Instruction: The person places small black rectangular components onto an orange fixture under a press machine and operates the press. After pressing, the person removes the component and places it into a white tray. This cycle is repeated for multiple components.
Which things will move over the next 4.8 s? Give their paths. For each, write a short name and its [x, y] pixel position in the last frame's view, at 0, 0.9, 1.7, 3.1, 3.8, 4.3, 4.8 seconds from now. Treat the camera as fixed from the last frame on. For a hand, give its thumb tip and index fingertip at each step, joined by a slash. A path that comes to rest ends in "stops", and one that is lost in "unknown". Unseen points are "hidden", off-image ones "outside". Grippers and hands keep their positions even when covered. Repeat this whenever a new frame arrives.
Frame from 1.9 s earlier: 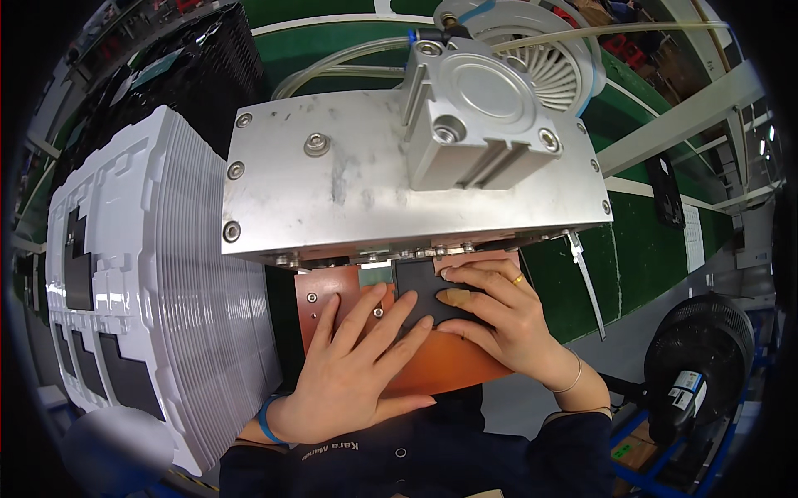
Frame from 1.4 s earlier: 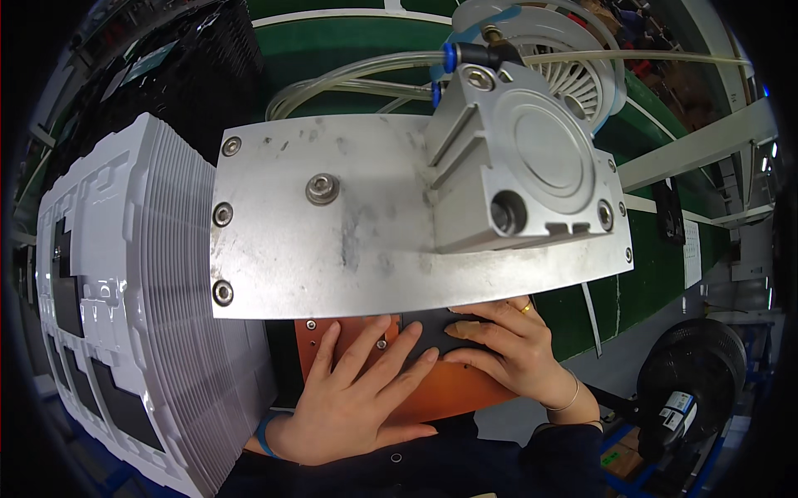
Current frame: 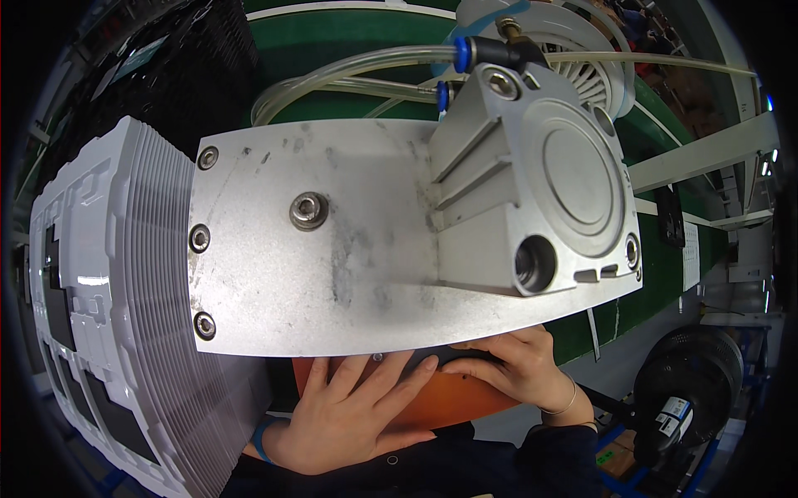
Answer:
black L-shaped component: [436, 355] [437, 354] [437, 347] [55, 230] [39, 261] stops
black L-shaped component: [59, 316] [59, 316] [59, 316] [61, 288] [359, 476] [436, 372] [426, 371]
left hand: [424, 438]/[424, 370] [423, 437]/[424, 371] [424, 432]/[424, 368] [40, 235]/[31, 220] unknown
right hand: [448, 369]/[455, 344] [448, 368]/[455, 342] [449, 371]/[458, 348] [88, 317]/[74, 267] [418, 461]/[418, 452] [446, 350]/[444, 340] [436, 347]/[419, 325]

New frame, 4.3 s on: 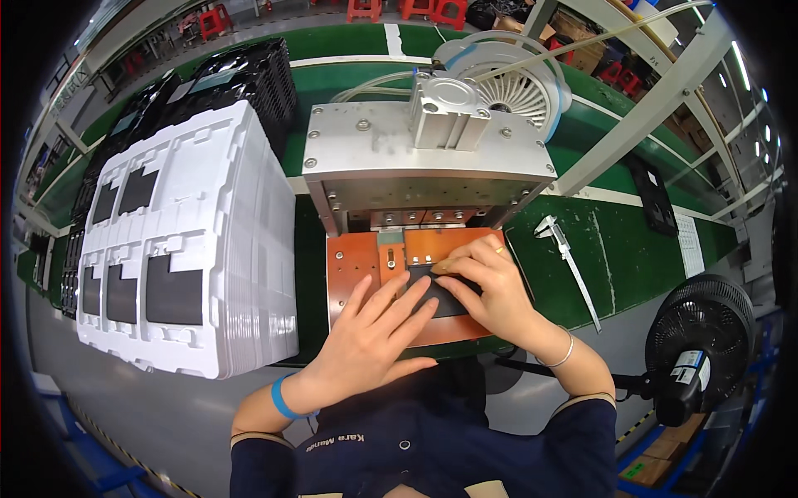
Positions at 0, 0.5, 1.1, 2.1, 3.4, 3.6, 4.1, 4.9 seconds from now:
black L-shaped component: [436, 293] [430, 300] [438, 296] [434, 271] [434, 273] [433, 265] [330, 256] hidden
left hand: [431, 362]/[429, 304] [432, 373]/[427, 315] [432, 377]/[427, 312] [437, 359]/[428, 292] [435, 345]/[425, 291] [434, 346]/[429, 285] [419, 422]/[419, 400] [143, 282]/[130, 279]
right hand: [445, 283]/[442, 270] [437, 284]/[422, 261] [456, 317]/[454, 281] [449, 300]/[451, 271] [449, 299]/[453, 275] [452, 291]/[453, 267] [365, 262]/[369, 237] [150, 198]/[168, 162]

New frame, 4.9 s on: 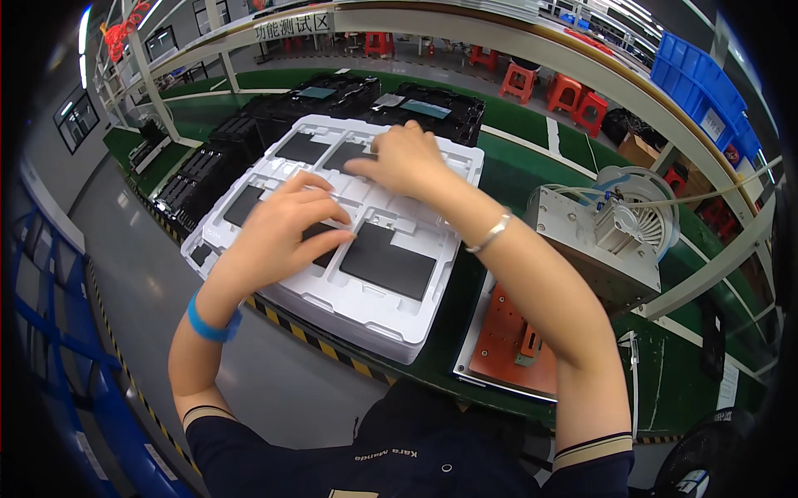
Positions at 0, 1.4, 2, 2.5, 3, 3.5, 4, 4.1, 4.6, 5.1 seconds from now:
black L-shaped component: [349, 157] [547, 358] [542, 362] [546, 359] [553, 329] [547, 344] [548, 353] stops
black L-shaped component: [319, 243] [425, 206] stops
left hand: [344, 232]/[329, 223] [487, 434]/[496, 400] [507, 422]/[534, 378] [514, 419]/[531, 371] [528, 390]/[542, 345] [524, 402]/[538, 356] [532, 398]/[541, 353] stops
right hand: [354, 171]/[379, 153] [549, 352]/[553, 340] [547, 353]/[544, 338] [545, 388]/[558, 363] [553, 356]/[562, 337] [552, 364]/[561, 343] stops

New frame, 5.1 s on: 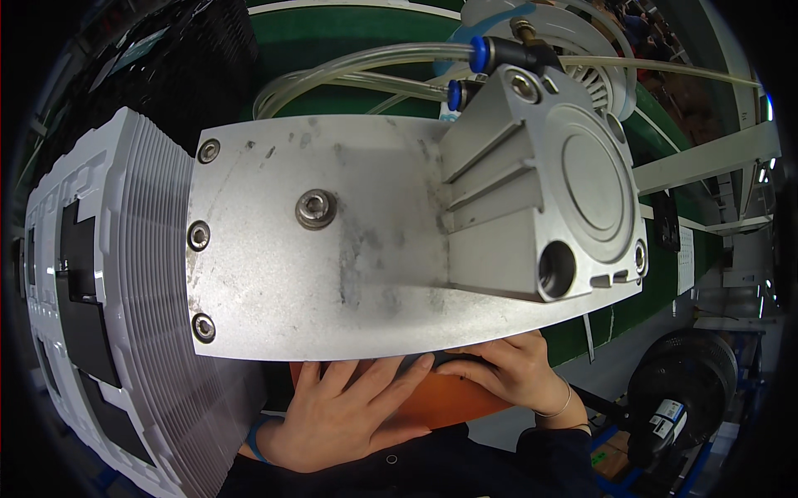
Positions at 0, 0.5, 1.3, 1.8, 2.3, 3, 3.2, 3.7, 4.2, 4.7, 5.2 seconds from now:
black L-shaped component: [436, 357] [436, 356] [437, 358] [437, 358] [438, 356] [438, 349] [472, 375] [399, 434] [376, 383] [377, 392] [376, 395]
silver digital caliper: [589, 332] [589, 332] [589, 332] [589, 332] [589, 332] [589, 332] [589, 332] [589, 332] [591, 296] [527, 389] [520, 388]
left hand: [423, 428]/[421, 363] [421, 426]/[422, 362] [421, 427]/[422, 363] [419, 428]/[422, 363] [420, 427]/[421, 364] [414, 419]/[418, 363] [400, 413]/[406, 372] [380, 437]/[391, 390] [382, 386]/[374, 328] [383, 397]/[373, 338] [382, 398]/[373, 341]
right hand: [442, 369]/[449, 346] [443, 368]/[450, 345] [442, 374]/[453, 348] [442, 371]/[452, 352] [443, 370]/[453, 353] [449, 365]/[462, 345] [472, 368]/[491, 350] [547, 323]/[573, 299] [582, 298]/[595, 280] [504, 374]/[533, 346] [494, 377]/[524, 354]

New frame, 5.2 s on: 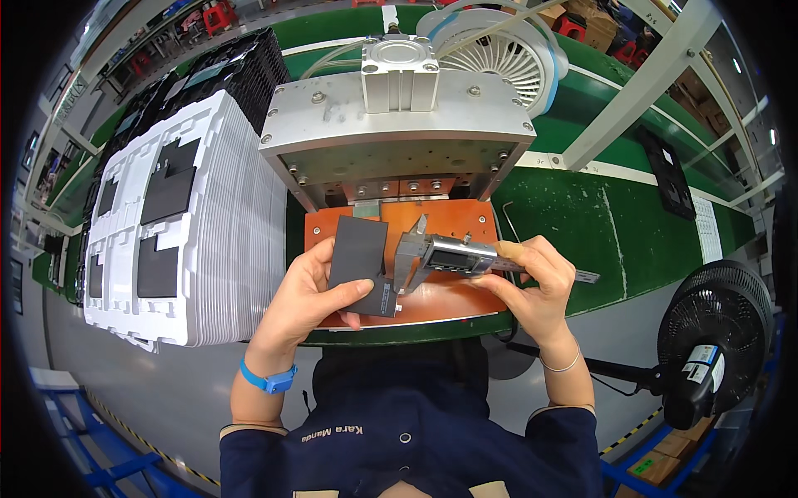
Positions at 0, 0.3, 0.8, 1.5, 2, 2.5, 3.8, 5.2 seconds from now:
black L-shaped component: [360, 264] [359, 261] [358, 260] [360, 261] [122, 166] [147, 178] [134, 182] [134, 182]
black L-shaped component: [167, 195] [167, 195] [167, 195] [167, 195] [167, 195] [167, 195] [410, 261] [409, 263]
silver digital caliper: [480, 259] [478, 258] [475, 271] [488, 265] [582, 235] [573, 241] [560, 234] [560, 234]
left hand: [369, 281]/[369, 244] [368, 279]/[368, 244] [367, 278]/[367, 243] [364, 287]/[367, 255] [105, 193]/[108, 164] [128, 197]/[138, 171] [398, 316]/[413, 283] [399, 330]/[410, 294]
right hand: [473, 278]/[494, 251] [471, 278]/[494, 252] [470, 290]/[494, 264] [485, 284]/[512, 251] [574, 234]/[587, 232] [566, 235]/[580, 230] [448, 257]/[443, 243] [436, 253]/[421, 230]

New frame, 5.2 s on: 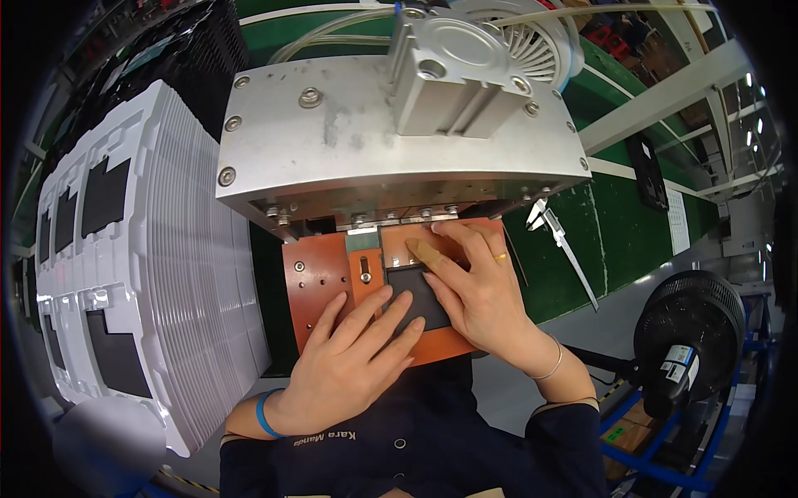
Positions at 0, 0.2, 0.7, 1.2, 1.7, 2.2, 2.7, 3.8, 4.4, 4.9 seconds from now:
black L-shaped component: [416, 299] [423, 296] [414, 259] [415, 268] [415, 271] [441, 267] [98, 434] [80, 352] stops
black L-shaped component: [117, 357] [117, 357] [117, 357] [117, 357] [117, 357] [117, 357] hidden [168, 398] [432, 299] [419, 305]
black L-shaped component: [54, 341] [54, 341] [54, 341] [54, 341] [54, 341] [54, 341] [54, 341] [42, 349] [75, 278] [75, 278]
left hand: [403, 362]/[414, 325] [401, 367]/[411, 322] [406, 350]/[404, 283] [408, 355]/[409, 294] [405, 353]/[408, 295] [404, 338]/[396, 285] unknown
right hand: [438, 275]/[423, 252] [446, 306]/[450, 270] [434, 296]/[435, 265] [436, 304]/[439, 274] [434, 303]/[442, 278] [452, 292]/[461, 259] [365, 399]/[339, 337] [245, 350]/[228, 285] [438, 290]/[439, 272] [428, 281]/[410, 261]

